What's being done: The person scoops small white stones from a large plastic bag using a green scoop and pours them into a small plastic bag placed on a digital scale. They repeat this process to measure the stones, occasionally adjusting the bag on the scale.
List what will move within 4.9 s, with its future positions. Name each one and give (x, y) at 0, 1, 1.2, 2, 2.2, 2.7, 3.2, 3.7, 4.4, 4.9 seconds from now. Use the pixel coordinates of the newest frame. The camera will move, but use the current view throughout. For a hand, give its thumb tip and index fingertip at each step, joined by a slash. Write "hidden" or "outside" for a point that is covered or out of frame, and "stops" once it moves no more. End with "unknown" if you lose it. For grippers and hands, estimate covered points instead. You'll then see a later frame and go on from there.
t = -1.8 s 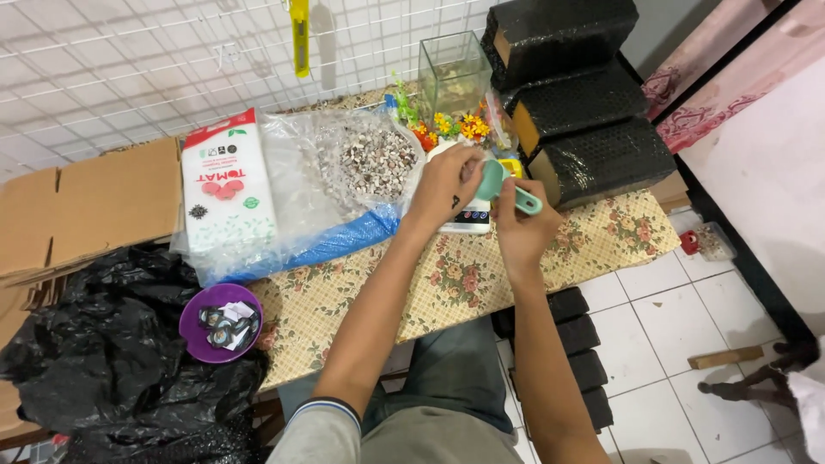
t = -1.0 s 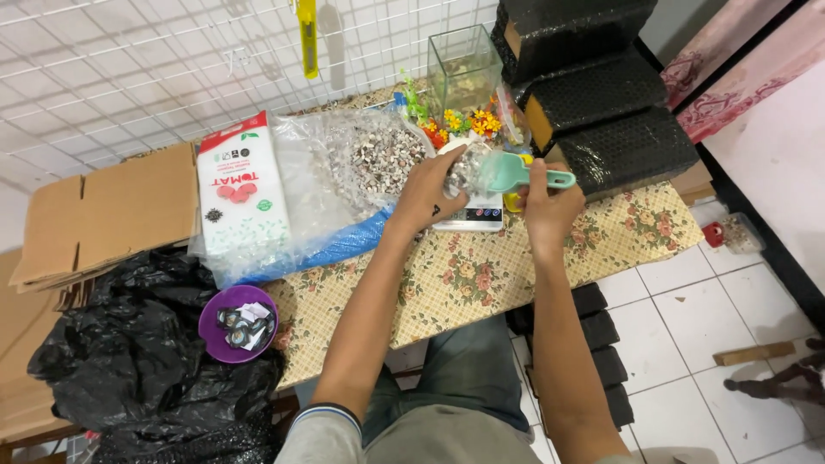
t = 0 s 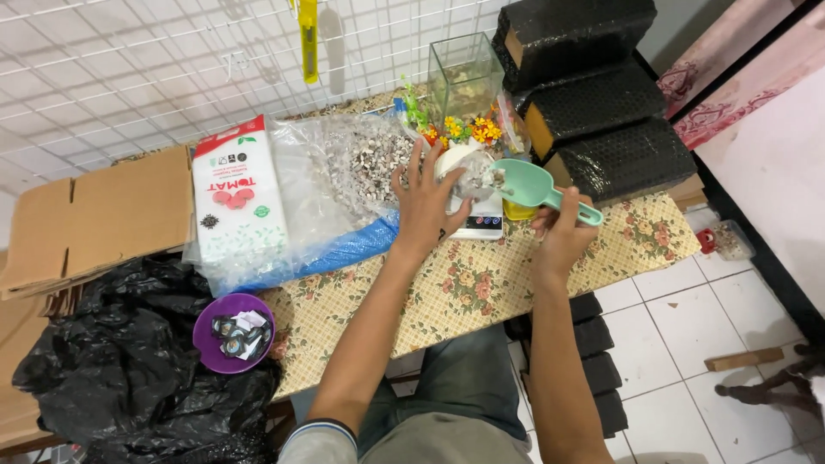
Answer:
mint green plastic scoop: (539, 188) (442, 168) (451, 185) (592, 180) (591, 181) (550, 192) (502, 194) (507, 187) (525, 182) (423, 179)
small clear plastic bag of stones: (474, 175) (471, 172) (471, 172) (471, 172) (471, 172) (484, 177) (469, 181) (464, 181) (461, 187) (415, 214)
left hand: (466, 196)/(462, 173) (358, 171)/(362, 159) (391, 171)/(388, 156) (522, 279)/(565, 256) (551, 256)/(563, 240) (485, 182)/(478, 149) (490, 166)/(491, 162) (444, 198)/(453, 159) (442, 200)/(458, 173) (327, 176)/(326, 157)
right hand: (573, 189)/(552, 193) (478, 167)/(464, 166) (491, 167)/(470, 175) (655, 168)/(621, 179) (638, 169)/(613, 178) (587, 178)/(568, 190) (513, 185)/(505, 195) (536, 180)/(514, 195) (566, 184)/(543, 186) (423, 184)/(424, 172)

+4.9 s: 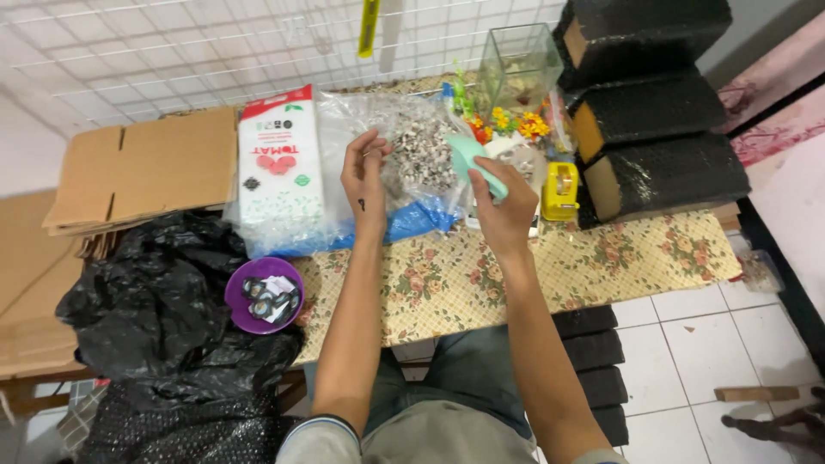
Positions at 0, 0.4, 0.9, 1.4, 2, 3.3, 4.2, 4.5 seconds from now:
mint green plastic scoop: (473, 164) (504, 166) (527, 157) (498, 165) (583, 167) (622, 177) (547, 182) (564, 198)
small clear plastic bag of stones: (518, 161) (518, 161) (518, 161) (459, 216) (491, 160) (516, 164) (505, 170) (532, 168)
left hand: (374, 151)/(377, 131) (389, 148)/(397, 138) (483, 192)/(495, 185) (507, 196)/(511, 169) (481, 140)/(481, 133) (467, 164)/(473, 124) (516, 141)/(517, 139) (555, 160)/(555, 156)
right hand: (472, 169)/(476, 157) (532, 172)/(522, 162) (560, 178)/(552, 162) (513, 178)/(517, 163) (624, 194)/(610, 180) (661, 208)/(649, 188) (569, 195)/(567, 184) (586, 201)/(577, 190)

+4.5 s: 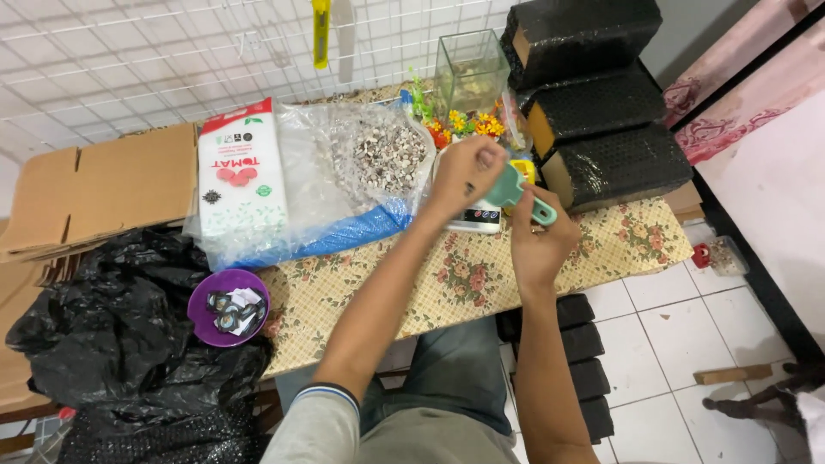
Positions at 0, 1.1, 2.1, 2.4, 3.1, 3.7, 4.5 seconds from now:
mint green plastic scoop: (512, 191) (513, 181) (507, 160) (427, 162) (570, 172) (508, 181) (501, 174)
small clear plastic bag of stones: (483, 165) (484, 175) (460, 161) (460, 161) (460, 161) (474, 165) (476, 163)
left hand: (506, 157)/(507, 153) (463, 198)/(475, 145) (378, 156)/(383, 128) (337, 154)/(337, 140) (384, 155)/(394, 147) (487, 150)/(488, 146) (457, 181)/(469, 142)
right hand: (532, 192)/(523, 182) (544, 181)/(526, 179) (545, 171)/(532, 162) (428, 187)/(426, 170) (613, 188)/(594, 180) (528, 189)/(522, 180) (514, 176)/(507, 168)

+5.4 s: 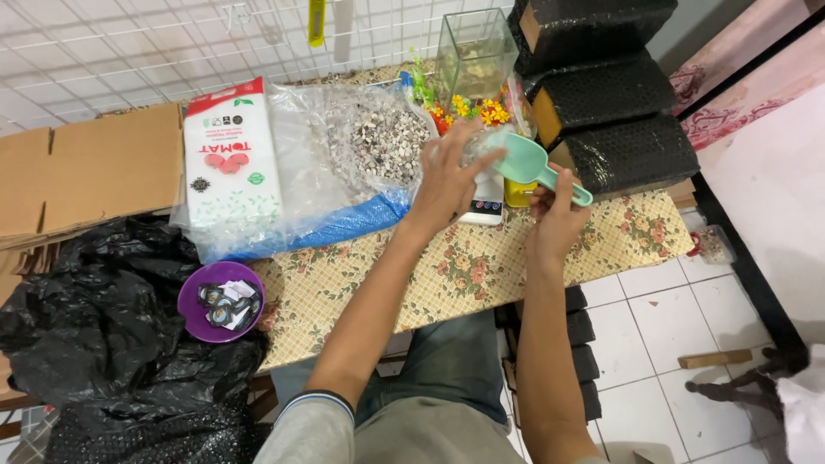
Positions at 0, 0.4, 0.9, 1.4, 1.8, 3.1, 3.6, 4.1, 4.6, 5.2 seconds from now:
mint green plastic scoop: (532, 164) (547, 159) (487, 143) (453, 148) (551, 173) (520, 164) (546, 164) (537, 151) (488, 138) (482, 149)
small clear plastic bag of stones: (483, 150) (470, 154) (460, 167) (472, 161) (486, 155) (482, 152) (477, 146) (457, 159) stops
left hand: (472, 167)/(504, 154) (444, 155)/(453, 116) (349, 139)/(353, 126) (350, 144)/(358, 131) (468, 167)/(487, 144) (464, 178)/(500, 139) (466, 164)/(466, 146) (397, 140)/(401, 120) (356, 137)/(361, 125) (362, 138)/(371, 129)
right hand: (567, 172)/(550, 167) (593, 174)/(573, 165) (528, 152)/(512, 146) (466, 169)/(465, 153) (591, 183)/(575, 177) (555, 175)/(540, 168) (585, 179)/(569, 171) (584, 165)/(563, 156) (530, 149)/(514, 141) (501, 164)/(501, 144)

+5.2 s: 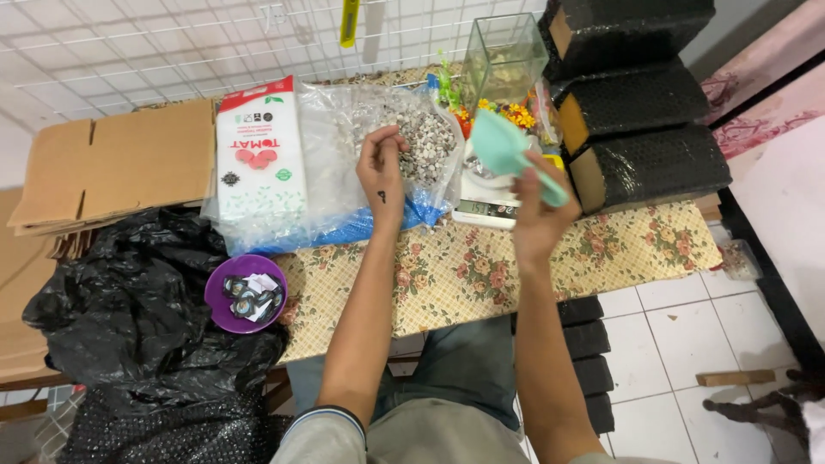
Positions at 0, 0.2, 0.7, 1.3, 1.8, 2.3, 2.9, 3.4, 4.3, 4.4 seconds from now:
mint green plastic scoop: (511, 152) (582, 159) (542, 172) (535, 165) (540, 163) (548, 166) (581, 161) (486, 142) (457, 164) (463, 162)
small clear plastic bag of stones: (480, 166) (480, 166) (520, 159) (512, 160) (504, 167) (513, 165) (498, 168) stops
left hand: (390, 138)/(400, 129) (451, 149)/(459, 142) (529, 151)/(525, 156) (486, 173)/(494, 135) (490, 181)/(499, 142) (512, 180)/(525, 136) (448, 158)/(462, 133) (378, 144)/(384, 129) (359, 150)/(368, 135) (360, 149)/(367, 136)
right hand: (529, 167)/(530, 147) (614, 180)/(613, 167) (569, 175)/(556, 173) (559, 167)/(549, 168) (576, 168)/(560, 167) (587, 180)/(570, 175) (640, 181)/(616, 172) (515, 152)/(505, 141) (485, 168)/(475, 163) (496, 167)/(484, 162)

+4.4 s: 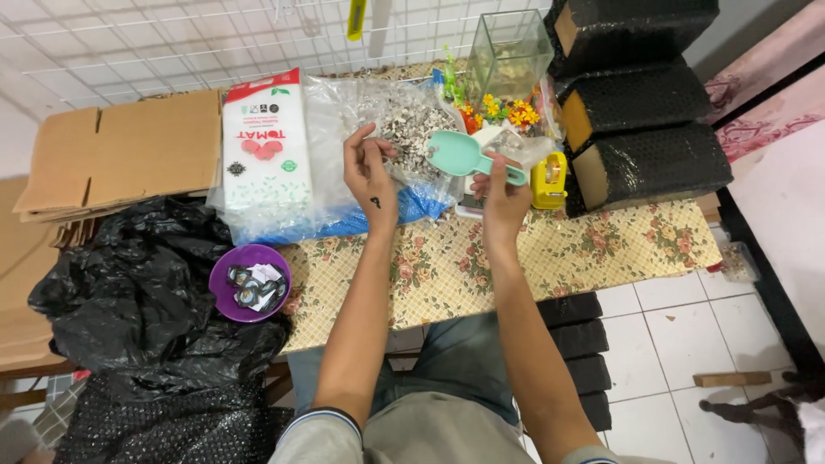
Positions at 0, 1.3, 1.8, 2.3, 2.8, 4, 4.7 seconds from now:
mint green plastic scoop: (468, 156) (567, 149) (599, 158) (604, 167) (573, 169) (542, 161) (593, 162)
left hand: (367, 141)/(374, 127) (498, 164)/(517, 122) (469, 156)/(495, 127) (455, 158)/(481, 133) (471, 166)/(492, 135) (492, 166)/(504, 147) (403, 136)/(407, 110)
right hand: (501, 161)/(489, 156) (599, 161)/(589, 152) (650, 178)/(630, 168) (661, 189)/(636, 177) (614, 173)/(595, 171) (580, 175)/(567, 166) (651, 188)/(630, 172)

